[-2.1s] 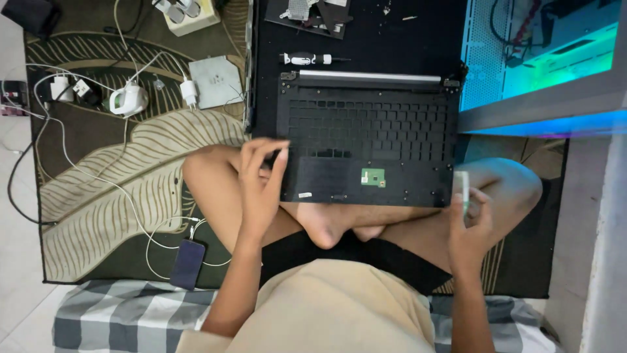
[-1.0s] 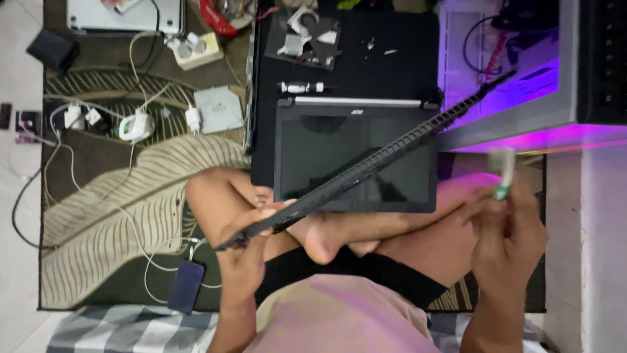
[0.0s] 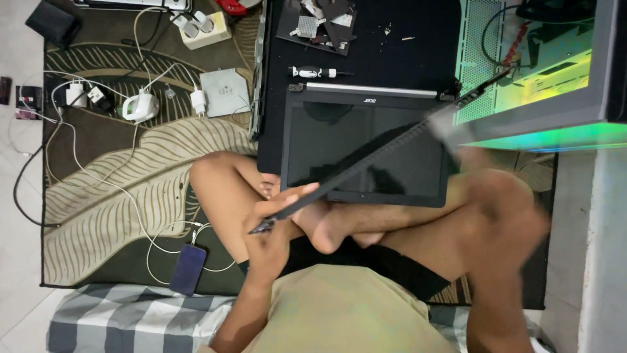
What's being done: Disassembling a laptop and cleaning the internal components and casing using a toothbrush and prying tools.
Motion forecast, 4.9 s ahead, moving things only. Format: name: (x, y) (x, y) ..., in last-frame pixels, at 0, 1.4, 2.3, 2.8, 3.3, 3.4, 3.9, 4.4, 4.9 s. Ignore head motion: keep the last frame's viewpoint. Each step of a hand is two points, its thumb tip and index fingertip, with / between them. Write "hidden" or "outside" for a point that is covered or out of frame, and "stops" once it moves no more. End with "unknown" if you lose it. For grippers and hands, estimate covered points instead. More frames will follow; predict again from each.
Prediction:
black laptop keyboard frame: (377, 152) (221, 113) (377, 176) (367, 167) (361, 163) stops
green and white toothbrush: (458, 152) (489, 155) (509, 193) (482, 183) (478, 180) (476, 180) (476, 178) stops
perforated silver metal plate: (259, 69) (259, 69) (259, 69) (259, 69) (259, 69) (256, 66) (246, 66) (218, 74) (121, 72)
left hand: (289, 210)/(296, 202) (155, 201)/(164, 182) (311, 179)/(289, 140) (267, 145)/(265, 135) (257, 64)/(259, 51) (259, 69)/(255, 53) (238, 62)/(239, 50) (200, 64)/(198, 55) (73, 78)/(72, 68)
right hand: (482, 215)/(471, 184) (491, 163)/(494, 149) (454, 187)/(477, 203) (441, 177)/(457, 175) (444, 179)/(457, 177) (445, 179)/(456, 179) (444, 177)/(456, 171) stops

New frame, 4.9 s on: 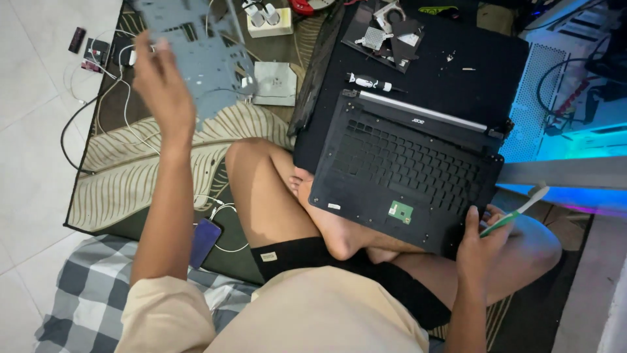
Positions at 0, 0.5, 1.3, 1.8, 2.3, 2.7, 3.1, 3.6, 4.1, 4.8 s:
black laptop keyboard frame: (406, 180) (407, 180) (450, 183) stops
green and white toothbrush: (509, 216) (525, 203) (490, 98) (439, 141) (402, 141) (457, 139) (518, 145) (368, 234) (446, 186) (528, 211)
perforated silver metal plate: (201, 44) (93, 110) (329, 158) (384, 176) (385, 182) (385, 180) (383, 163) (382, 123) (368, 114) (384, 111)
left hand: (161, 41)/(161, 31) (25, 168)/(21, 157) (269, 175)/(289, 167) (335, 177)/(345, 164) (337, 194)/(347, 183) (330, 183)/(341, 171) (326, 175)/(334, 159) (321, 150)/(327, 139) (307, 139)/(311, 127) (329, 153)/(337, 132)
right hand: (475, 211)/(489, 209) (509, 200)/(507, 207) (497, 112)/(483, 95) (435, 188)/(416, 174) (422, 154)/(410, 144) (491, 173)/(472, 139) (530, 167)/(528, 152) (395, 240)/(381, 238) (468, 209)/(456, 190) (469, 220)/(489, 224)

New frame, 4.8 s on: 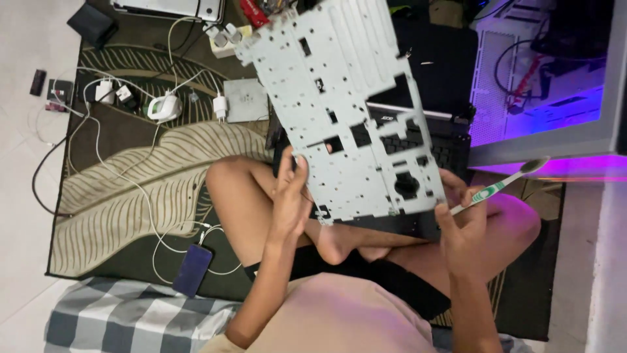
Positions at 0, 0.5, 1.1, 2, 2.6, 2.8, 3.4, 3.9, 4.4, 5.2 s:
green and white toothbrush: (495, 187) (442, 288) (385, 167) (339, 133) (450, 167) (406, 191) (416, 204) (346, 248) (355, 212) (418, 145)
perforated silver metal plate: (348, 113) (320, 160) (324, 180) (339, 189) (306, 171) (307, 171) (297, 156) (291, 163) (301, 170) (279, 207)
left hand: (302, 160)/(308, 139) (298, 166)/(319, 150) (271, 168)/(315, 135) (281, 176)/(314, 150) (264, 160)/(290, 142) (269, 159)/(294, 142) (278, 163)/(297, 152) (291, 158)/(317, 135) (312, 168)/(337, 157) (275, 232)/(292, 240)
right hand: (443, 204)/(463, 205) (398, 249)/(396, 234) (401, 187)/(387, 159) (363, 151)/(340, 128) (460, 189)/(458, 160) (429, 215)/(410, 189) (421, 220)/(422, 198) (357, 267)/(349, 241) (371, 232)/(361, 216) (410, 172)/(401, 160)

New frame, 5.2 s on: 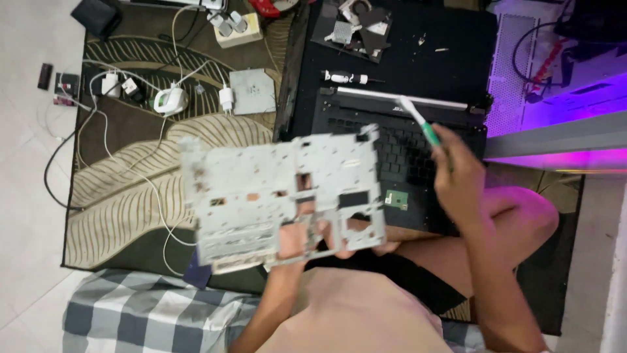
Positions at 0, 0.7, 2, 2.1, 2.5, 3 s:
green and white toothbrush: (429, 133) (424, 92) stops
perforated silver metal plate: (286, 198) (286, 214) (396, 164) (397, 163) (400, 165) (393, 166)
left hand: (283, 223)/(299, 231) (253, 192)/(269, 196) (327, 175)/(320, 151) (329, 172)/(320, 150) (330, 178)/(325, 154) (313, 195)/(301, 194)
right hand: (421, 162)/(412, 149) (448, 100)/(443, 91) (468, 190)/(474, 176) (468, 191)/(474, 175) (471, 189)/(477, 174) (466, 201)/(484, 203)

